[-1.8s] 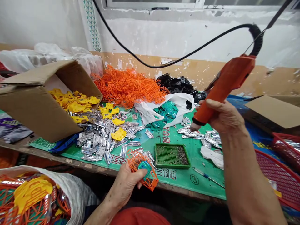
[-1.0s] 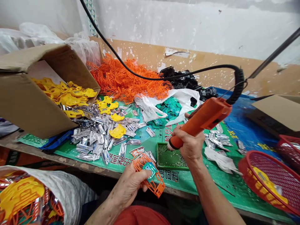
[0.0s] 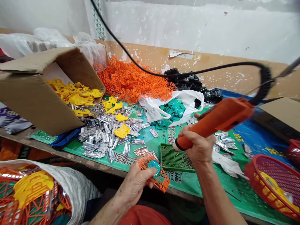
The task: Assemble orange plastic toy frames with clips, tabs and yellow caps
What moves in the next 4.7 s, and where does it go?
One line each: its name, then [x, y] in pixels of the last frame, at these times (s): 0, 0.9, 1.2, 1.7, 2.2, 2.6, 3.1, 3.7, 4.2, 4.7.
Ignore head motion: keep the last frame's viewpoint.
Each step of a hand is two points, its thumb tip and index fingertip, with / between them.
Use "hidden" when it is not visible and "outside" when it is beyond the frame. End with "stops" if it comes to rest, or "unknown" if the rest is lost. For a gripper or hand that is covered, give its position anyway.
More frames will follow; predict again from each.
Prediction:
orange electric screwdriver: [213, 122] [211, 146] [213, 147] [219, 144] [213, 121] [208, 124] [206, 124] [235, 134] [229, 142] [230, 144]
left hand: [159, 169]/[157, 164] [159, 167]/[157, 165] [159, 168]/[158, 168] [160, 170]/[157, 168] [158, 167]/[157, 161] [158, 167]/[156, 161] [157, 165]/[156, 159] [156, 163]/[154, 157] [156, 164]/[155, 159] [157, 165]/[155, 164]
right hand: [184, 129]/[190, 122] [172, 150]/[190, 119] [170, 152]/[186, 124] [171, 153]/[184, 125] [182, 129]/[188, 129] [180, 131]/[183, 132] [179, 131]/[183, 131] [195, 139]/[205, 119] [187, 148]/[199, 125] [186, 150]/[199, 125]

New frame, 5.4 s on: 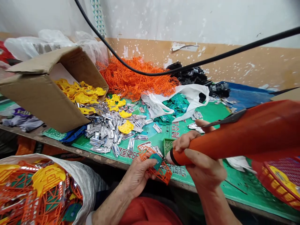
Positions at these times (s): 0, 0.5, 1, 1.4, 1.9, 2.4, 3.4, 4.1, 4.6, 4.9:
orange electric screwdriver: [237, 139] [247, 119] [213, 118] [213, 118] [211, 118] [228, 133] [223, 134] [225, 132] [224, 130] [224, 128]
left hand: [159, 159]/[158, 157] [161, 159]/[159, 155] [160, 157]/[159, 153] [159, 157]/[159, 154] [159, 155]/[158, 153] [158, 153]/[157, 151] [159, 154]/[159, 152] [159, 157]/[160, 153] [161, 160]/[161, 156] [162, 161]/[162, 156]
right hand: [185, 148]/[198, 122] [197, 128]/[208, 117] [184, 126]/[187, 127] [183, 126]/[185, 127] [182, 126]/[186, 126] [196, 140]/[207, 117] [179, 145]/[192, 117] [180, 146]/[193, 116] [180, 144]/[192, 116] [180, 144]/[185, 131]

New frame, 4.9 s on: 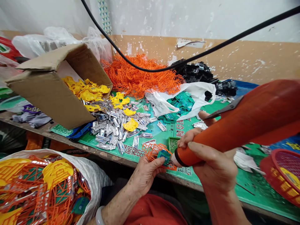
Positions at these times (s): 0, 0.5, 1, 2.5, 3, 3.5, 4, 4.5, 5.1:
orange electric screwdriver: hidden hidden hidden hidden hidden hidden [252, 106] [296, 68] [296, 68]
orange plastic frame with teal tab: [162, 159] [161, 158] [162, 158] [162, 159] [161, 160] [161, 160] [152, 157] [147, 154] [145, 154]
left hand: [168, 158]/[167, 154] [169, 161]/[166, 155] [166, 158]/[165, 155] [166, 156]/[165, 153] [165, 155]/[164, 152] [161, 155]/[161, 151] [154, 149]/[154, 146] [144, 146]/[144, 141] [141, 141]/[146, 142]
right hand: [188, 141]/[193, 129] [191, 140]/[203, 115] [193, 138]/[207, 115] [188, 143]/[203, 118] [183, 149]/[195, 123] [196, 146]/[205, 116] [210, 115]/[223, 112] [206, 115]/[207, 111] [198, 124]/[201, 121]

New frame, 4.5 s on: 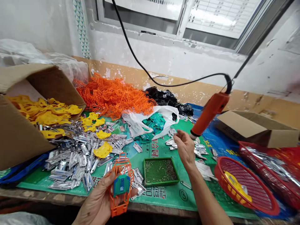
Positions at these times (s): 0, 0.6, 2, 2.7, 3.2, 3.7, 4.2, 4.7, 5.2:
orange plastic frame with teal tab: [121, 184] [119, 184] [117, 180] [124, 178] [122, 172] [121, 172] [126, 170] [137, 172] [144, 178]
silver clip: hidden [170, 142] [132, 176] [131, 178] [133, 173] [123, 179] [126, 183] [135, 190] [141, 197]
left hand: [119, 174]/[118, 169] [115, 169]/[121, 170] [119, 170]/[122, 164] [120, 171]/[122, 167] [120, 170]/[120, 164] [119, 174]/[122, 167] [124, 179]/[129, 172] [130, 192]/[139, 180] [132, 198]/[143, 189]
right hand: [173, 134]/[174, 131] [170, 141]/[172, 139] [131, 182]/[132, 178] [131, 182]/[135, 182] [133, 175]/[133, 167] [126, 180]/[120, 169] [131, 180]/[130, 179] [138, 193]/[138, 191] [142, 202]/[145, 201]

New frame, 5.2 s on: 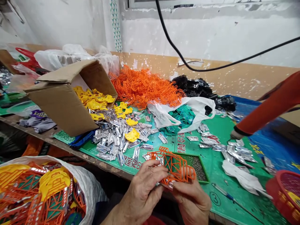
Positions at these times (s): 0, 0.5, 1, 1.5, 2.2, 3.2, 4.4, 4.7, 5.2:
orange electric screwdriver: [270, 108] [270, 108] [270, 108] [270, 108] [270, 108] [270, 108] [270, 108] [270, 108] [260, 98]
orange plastic frame with teal tab: [172, 168] [176, 168] [174, 168] [169, 167] [168, 163] [172, 169] [165, 182] [153, 178] [155, 176]
silver clip: [169, 184] [170, 185] [169, 183] [166, 183] [163, 178] [165, 181] [168, 183] [156, 171] [159, 167]
left hand: [160, 183]/[173, 178] [162, 182]/[173, 180] [160, 180]/[173, 179] [163, 183]/[171, 181] [157, 175]/[165, 169] [158, 175]/[167, 182] [171, 190]/[173, 202] [159, 176]/[162, 181] [163, 174]/[168, 175]
right hand: [169, 189]/[174, 189] [174, 185]/[173, 172] [168, 189]/[169, 181] [169, 183]/[170, 185] [174, 180]/[170, 176] [178, 188]/[174, 181] [170, 183]/[166, 180] [240, 152]/[269, 146] [231, 111]/[239, 107]

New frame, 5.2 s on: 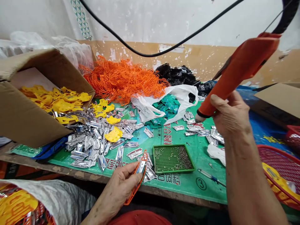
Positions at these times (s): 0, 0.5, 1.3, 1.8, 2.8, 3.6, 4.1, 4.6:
orange electric screwdriver: [234, 75] [201, 92] [190, 115] [189, 116] [177, 121] [180, 124] [189, 132] [192, 130]
orange plastic frame with teal tab: [137, 178] [140, 174] [141, 173] [141, 173] [143, 173] [143, 174] [141, 178] [139, 178]
silver clip: [141, 167] [144, 166] [145, 166] [145, 165] [147, 165] [147, 165] [145, 165] [143, 166]
left hand: [146, 174]/[152, 173] [149, 170]/[155, 166] [150, 170]/[158, 162] [150, 170]/[155, 159] [151, 173]/[158, 167] [153, 171]/[158, 171] [149, 171]/[154, 172] [149, 171]/[154, 170]
right hand: [209, 95]/[217, 89] [176, 112]/[181, 99] [170, 129]/[177, 116] [167, 131]/[174, 117] [172, 134]/[181, 110] [163, 139]/[174, 115] [162, 144]/[175, 121] [165, 144]/[177, 117]

